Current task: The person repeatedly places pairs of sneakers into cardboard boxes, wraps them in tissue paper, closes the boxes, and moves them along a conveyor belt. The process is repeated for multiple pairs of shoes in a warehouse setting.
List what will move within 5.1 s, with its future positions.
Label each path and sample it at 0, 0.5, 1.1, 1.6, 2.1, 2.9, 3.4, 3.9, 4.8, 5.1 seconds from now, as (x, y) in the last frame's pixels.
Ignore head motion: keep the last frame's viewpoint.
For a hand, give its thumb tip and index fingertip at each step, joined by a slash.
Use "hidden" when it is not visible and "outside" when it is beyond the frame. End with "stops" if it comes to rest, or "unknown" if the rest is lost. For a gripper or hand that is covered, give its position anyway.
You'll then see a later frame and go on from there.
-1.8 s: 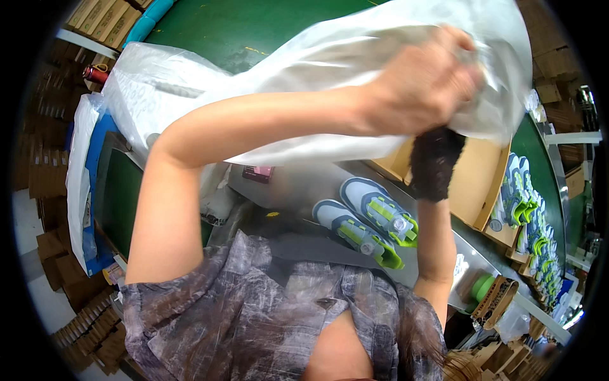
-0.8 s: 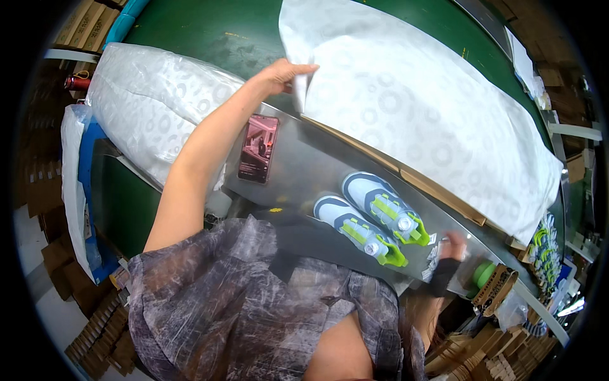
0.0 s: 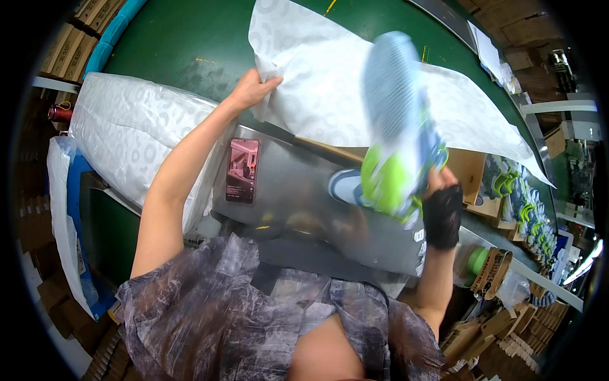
white patterned tissue sheet: (357, 95) (367, 99) (380, 82) (356, 91) (356, 91) (356, 91) hidden hidden hidden hidden
brown cardboard shoe box: (352, 152) (352, 152) (352, 152) (352, 152) (352, 152) (390, 90) (347, 87) (175, 96) outside outside
blue and lime sneaker: (400, 129) (435, 112) (300, 131) hidden hidden hidden hidden hidden hidden hidden
blue and lime sneaker: (352, 189) (352, 189) (352, 189) (373, 193) (294, 96) (370, 86) hidden hidden hidden hidden
blue and lime sneaker: (473, 148) (473, 148) (473, 148) (473, 148) (473, 148) (473, 148) (473, 148) (473, 148) (435, 203) (362, 241)
blue and lime sneaker: (496, 151) (496, 151) (496, 151) (496, 151) (496, 151) (496, 151) (496, 151) (496, 151) (456, 184) (372, 199)
left hand: (282, 80)/(271, 83) (262, 78)/(253, 78) (333, 85)/(329, 74) (336, 146)/(336, 113) (292, 150)/(286, 108) (318, 78)/(327, 83) (304, 56)/(318, 69) (129, 159)/(134, 140) (308, 168)/(304, 157) (397, 190)/(377, 188)
right hand: (425, 173)/(423, 164) (442, 153)/(442, 146) (396, 141)/(415, 120) (386, 219)/(407, 194) (335, 212)/(343, 202) (392, 151)/(409, 139) (395, 143)/(387, 102) (451, 172)/(468, 159) (442, 238)/(453, 214) (383, 246)/(384, 234)

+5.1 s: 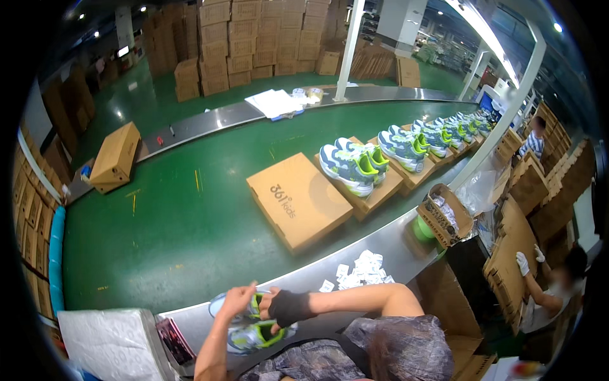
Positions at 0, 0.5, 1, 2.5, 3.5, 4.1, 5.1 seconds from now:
blue and lime sneaker: (243, 305) (263, 309) stops
brown cardboard shoe box: (298, 200) (295, 206) (287, 206) (246, 231) stops
white patterned tissue sheet: hidden hidden hidden (118, 350) (231, 216) (266, 235) (199, 227)
left hand: (253, 285)/(249, 294) (272, 266)/(260, 247) (272, 272)/(252, 249) (136, 352)/(136, 355) (247, 260)/(241, 232) (165, 272)/(166, 276) (174, 250)/(180, 246)
right hand: (277, 327)/(268, 320) (290, 251)/(291, 224) (330, 230)/(345, 211) (246, 231)/(243, 228) (351, 203)/(353, 207) (357, 272)/(364, 266) (207, 260)/(213, 264)

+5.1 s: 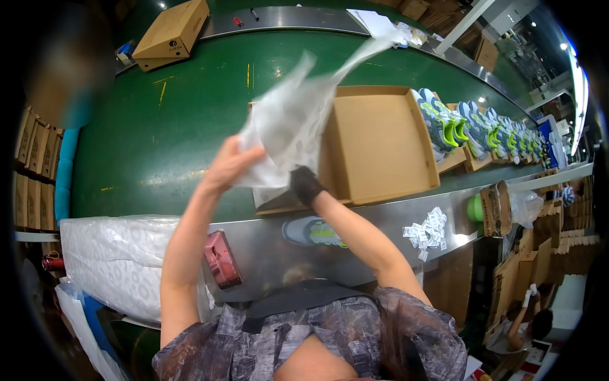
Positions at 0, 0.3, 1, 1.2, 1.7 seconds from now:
blue and lime sneaker: (319, 231) (319, 231) (340, 234) (338, 232) (295, 175)
white patterned tissue sheet: (290, 124) (299, 147) (315, 144) (309, 142) (330, 123)
left hand: (260, 148)/(264, 143) (268, 148)/(273, 145) (322, 246)/(318, 223) (338, 248)/(337, 216) (289, 213)/(269, 166)
right hand: (283, 165)/(283, 169) (302, 188)/(307, 187) (379, 181)/(383, 168) (385, 168)/(388, 154) (411, 157)/(404, 167)

